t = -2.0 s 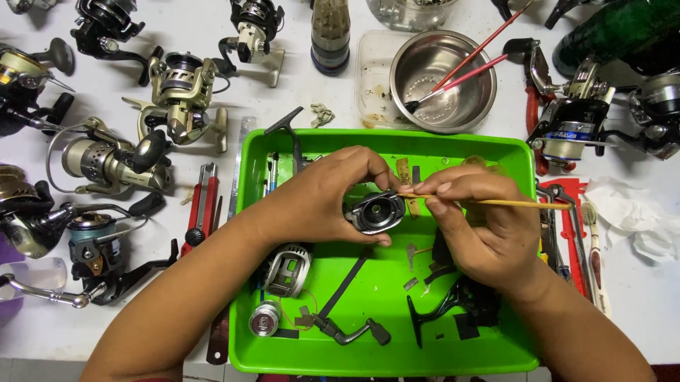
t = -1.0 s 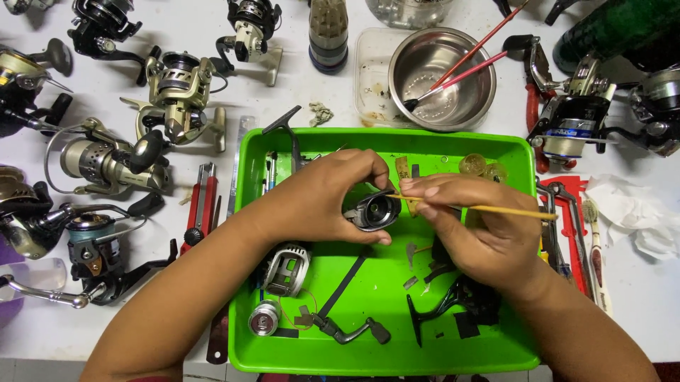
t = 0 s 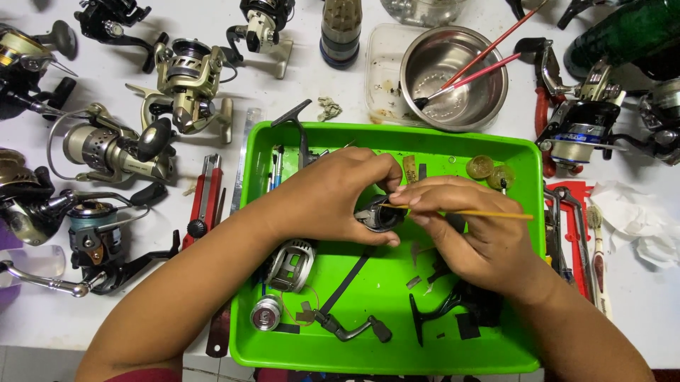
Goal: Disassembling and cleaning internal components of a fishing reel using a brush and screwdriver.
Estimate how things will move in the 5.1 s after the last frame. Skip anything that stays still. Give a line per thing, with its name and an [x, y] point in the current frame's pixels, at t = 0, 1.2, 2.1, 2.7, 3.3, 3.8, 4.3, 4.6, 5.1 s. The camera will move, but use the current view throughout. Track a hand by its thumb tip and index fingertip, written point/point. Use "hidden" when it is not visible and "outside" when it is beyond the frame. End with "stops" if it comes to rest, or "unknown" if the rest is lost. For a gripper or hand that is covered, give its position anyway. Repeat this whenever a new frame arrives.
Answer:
dark grey reel rotor with silver bail: [378, 214] [381, 191] [356, 136] [389, 149] [401, 164] [385, 168] [383, 165] [391, 174] [405, 166]
thin yellow wooden stick: [457, 211] [508, 188] [540, 192] [597, 168] [548, 185] [554, 169] [531, 173] [462, 220] [489, 183]
left hand: [397, 246]/[393, 190] [394, 231]/[388, 167] [323, 122]/[382, 118] [363, 130]/[408, 121] [374, 157]/[408, 139] [378, 175]/[394, 140] [388, 181]/[390, 138] [390, 189]/[387, 152] [402, 194]/[404, 127]
right hand: [418, 214]/[414, 207] [460, 192]/[463, 186] [484, 186]/[492, 179] [536, 178]/[539, 164] [490, 192]/[491, 176] [498, 176]/[499, 161] [492, 177]/[481, 174] [409, 210]/[414, 179] [427, 190]/[435, 147]

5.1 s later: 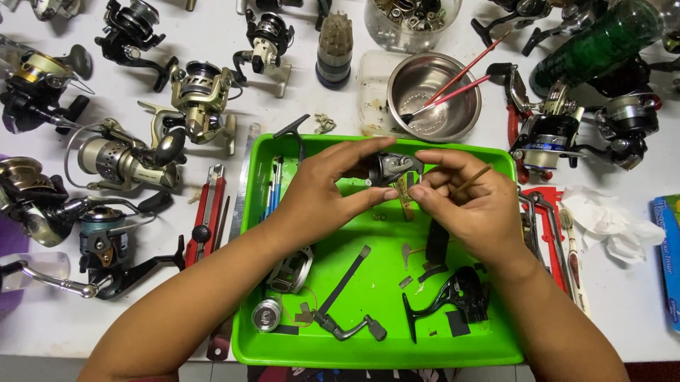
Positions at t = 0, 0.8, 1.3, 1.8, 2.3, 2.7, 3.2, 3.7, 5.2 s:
dark grey reel rotor with silver bail: [394, 169] [391, 163] [390, 168] [388, 178] [388, 203] [388, 202] [389, 201] [386, 180] [364, 165]
thin yellow wooden stick: [467, 183] [447, 206] [443, 237] [468, 167] [441, 166] [436, 162] [434, 160] [469, 123] [358, 311]
left hand: [393, 193]/[392, 134] [385, 184]/[384, 137] [387, 191]/[380, 140] [381, 172]/[383, 150] [378, 175]/[385, 189] [382, 171]/[387, 185] [382, 173]/[389, 188] [380, 173]/[390, 150] [375, 191]/[375, 143]
right hand: [415, 190]/[420, 152] [403, 193]/[417, 157] [402, 199]/[407, 199] [416, 175]/[419, 151] [412, 166]/[402, 163] [417, 160]/[402, 164] [414, 160]/[401, 166] [473, 146]/[446, 113] [495, 204]/[488, 168]

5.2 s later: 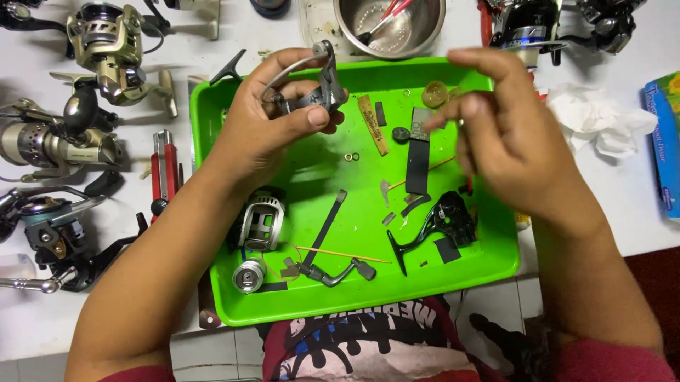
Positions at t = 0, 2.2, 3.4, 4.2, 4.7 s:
dark grey reel rotor with silver bail: [308, 88] [318, 108] [299, 104] [327, 139] [314, 130]
yellow and orange screwdriver: [522, 220] [593, 118] [436, 114] [419, 151] [409, 133]
left hand: [324, 116]/[319, 61] [349, 138]/[355, 102] [338, 119]/[334, 86] [343, 134]/[348, 119] [339, 128]/[341, 110]
right hand: [463, 104]/[450, 62] [589, 149]/[594, 100] [439, 132]/[442, 109] [422, 175]/[406, 140] [413, 152]/[404, 128]

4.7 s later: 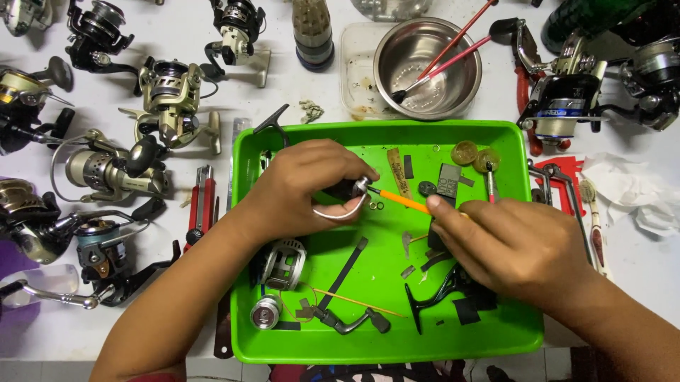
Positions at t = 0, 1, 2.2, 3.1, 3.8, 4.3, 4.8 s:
dark grey reel rotor with silver bail: [345, 194] [312, 194] [305, 188] [298, 180] [299, 190] [302, 192] [306, 198]
yellow and orange screwdriver: [436, 211] [413, 207] [418, 202] [448, 191] [415, 216] stops
left hand: [368, 193]/[372, 179] [341, 204]/[336, 186] [337, 197]/[329, 177] [328, 192]/[326, 174] [328, 195]/[329, 178] [332, 199]/[331, 184] [337, 205]/[332, 187]
right hand: [439, 222]/[432, 200] [425, 216]/[415, 195] [433, 222]/[427, 181] [460, 212]/[455, 168] [424, 226]/[417, 203] stops

